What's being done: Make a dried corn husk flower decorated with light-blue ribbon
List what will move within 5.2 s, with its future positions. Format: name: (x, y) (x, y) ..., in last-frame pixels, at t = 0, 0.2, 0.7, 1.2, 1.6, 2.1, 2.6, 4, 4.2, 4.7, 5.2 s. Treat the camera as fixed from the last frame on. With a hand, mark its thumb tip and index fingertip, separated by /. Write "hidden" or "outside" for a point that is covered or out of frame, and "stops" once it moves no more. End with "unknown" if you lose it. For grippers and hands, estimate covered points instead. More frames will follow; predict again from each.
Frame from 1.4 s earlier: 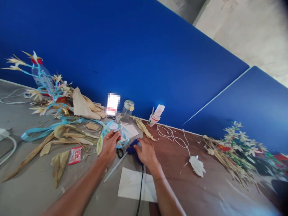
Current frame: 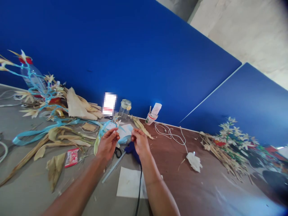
small corn husk flower on a stem: (118, 124) (121, 130) (123, 129) (125, 132) (125, 132) (124, 133) (124, 134) (118, 129) (121, 130) (125, 134) (120, 132)
light-blue ribbon strand: (123, 133) (123, 136) (124, 136) (124, 138) (123, 138) (122, 130) (121, 129) (120, 136) (124, 137) (127, 139) (121, 138)
left hand: (118, 131)/(117, 129) (121, 133)/(120, 132) (122, 132)/(120, 133) (123, 134)/(122, 134) (123, 134)/(122, 134) (122, 134)/(122, 134) (121, 135)/(121, 135) (117, 131)/(116, 132) (120, 133)/(119, 132) (124, 135)/(123, 134) unknown
right hand: (131, 131)/(132, 132) (129, 132)/(129, 133) (128, 132)/(130, 133) (126, 132)/(126, 132) (126, 133)/(126, 132) (125, 134)/(126, 134) (123, 134)/(124, 135) (122, 136)/(123, 130) (132, 129)/(131, 125) (134, 131)/(132, 126) (122, 140)/(117, 133)

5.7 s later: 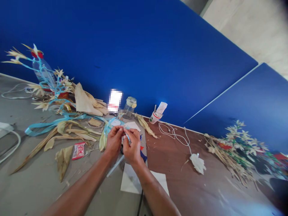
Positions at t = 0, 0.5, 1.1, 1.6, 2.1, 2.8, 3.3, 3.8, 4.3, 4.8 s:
small corn husk flower on a stem: (125, 128) (123, 128) (130, 140) (129, 135) (132, 135) stops
light-blue ribbon strand: (127, 137) (128, 132) (132, 131) (128, 126) (129, 126) (129, 127) (129, 127) (129, 128) (127, 126) (126, 126)
left hand: (124, 128)/(122, 129) (122, 128)/(120, 127) (128, 140)/(127, 139) (127, 133)/(126, 132) (131, 135)/(130, 133) (129, 133)/(129, 132) (128, 131)/(129, 130) (129, 132)/(128, 134) (132, 135)/(130, 134) (133, 134)/(129, 134)
right hand: (126, 137)/(123, 129) (134, 134)/(131, 133) (139, 129)/(139, 127) (128, 137)/(129, 132) (132, 136)/(132, 135) (129, 133)/(130, 133) (132, 131)/(132, 131) (131, 134)/(132, 133) (131, 133)/(133, 134) (139, 131)/(140, 127)

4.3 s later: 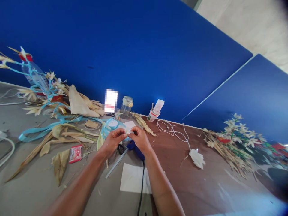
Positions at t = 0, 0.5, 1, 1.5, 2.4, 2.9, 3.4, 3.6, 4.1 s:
left hand: (128, 135)/(127, 134) (130, 134)/(126, 134) (130, 134)/(125, 133) (130, 134)/(126, 133) (130, 136)/(127, 134) (130, 135)/(127, 134) (128, 134)/(124, 133) (129, 134)/(125, 132) (127, 133)/(121, 131)
right hand: (127, 133)/(130, 134) (136, 130)/(137, 127) (131, 129)/(130, 132) (132, 130)/(132, 133) (132, 130)/(131, 133) (132, 130)/(132, 135) (131, 130)/(131, 135) (130, 131)/(130, 136) (135, 127)/(133, 132)

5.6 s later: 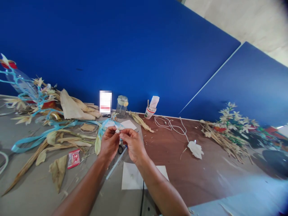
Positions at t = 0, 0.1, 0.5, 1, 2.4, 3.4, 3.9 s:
light-blue ribbon strand: (118, 125) (118, 125) (120, 125) (121, 132) (120, 137) (119, 125) (121, 133)
left hand: (121, 132)/(115, 129) (121, 132)/(116, 128) (122, 132)/(117, 128) (121, 130)/(119, 131) (120, 130)/(118, 129) (124, 132)/(123, 130) (120, 129)/(118, 131)
right hand: (120, 135)/(122, 132) (120, 135)/(122, 133) (120, 135)/(120, 134) (125, 131)/(124, 131) (121, 131)/(120, 133) (125, 131)/(123, 133) (122, 134)/(123, 134)

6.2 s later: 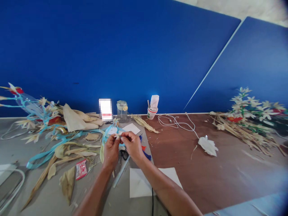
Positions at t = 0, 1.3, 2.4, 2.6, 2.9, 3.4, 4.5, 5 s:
small corn husk flower on a stem: (118, 136) (125, 141) (128, 143) (128, 142) (122, 140) (121, 139) (126, 140) (123, 139)
light-blue ribbon strand: (121, 131) (128, 144) (129, 146) (130, 145) (129, 139) (127, 144) stops
left hand: (120, 136)/(120, 136) (126, 143)/(125, 141) (127, 144)/(124, 143) (127, 145)/(124, 142) (124, 143)/(121, 140) (121, 143)/(119, 139) (125, 143)/(123, 142) (123, 141)/(122, 138)
right hand: (122, 138)/(121, 137) (124, 136)/(128, 138) (126, 138)/(130, 141) (126, 137)/(130, 139) (127, 128)/(132, 135) (121, 135)/(123, 137) (127, 138)/(128, 138) (126, 137)/(126, 138)

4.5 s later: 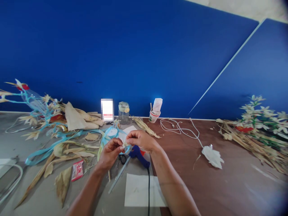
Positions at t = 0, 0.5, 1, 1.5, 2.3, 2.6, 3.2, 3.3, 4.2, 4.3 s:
small corn husk flower on a stem: (125, 145) (122, 143) (121, 142) (120, 139) (119, 141) (119, 141) (118, 142) (117, 142) (116, 140) (115, 140)
light-blue ribbon strand: (127, 149) (126, 150) (126, 149) (126, 147) (124, 148) (124, 148) (123, 149) (122, 149) (120, 145) (119, 144)
left hand: (124, 147)/(121, 146) (121, 145)/(120, 142) (120, 143)/(119, 141) (118, 141)/(117, 138) (120, 141)/(119, 140) (120, 141)/(120, 140) (120, 141)/(119, 140) (120, 141)/(118, 140) (116, 141)/(113, 139) (115, 141)/(113, 139)
right hand: (126, 142)/(127, 143) (124, 141)/(124, 143) (124, 140)/(124, 141) (126, 136)/(122, 135) (123, 136)/(121, 140) (122, 136)/(123, 141) (120, 141)/(119, 145) (120, 141)/(118, 145) (121, 146)/(120, 141) (120, 147)/(119, 143)

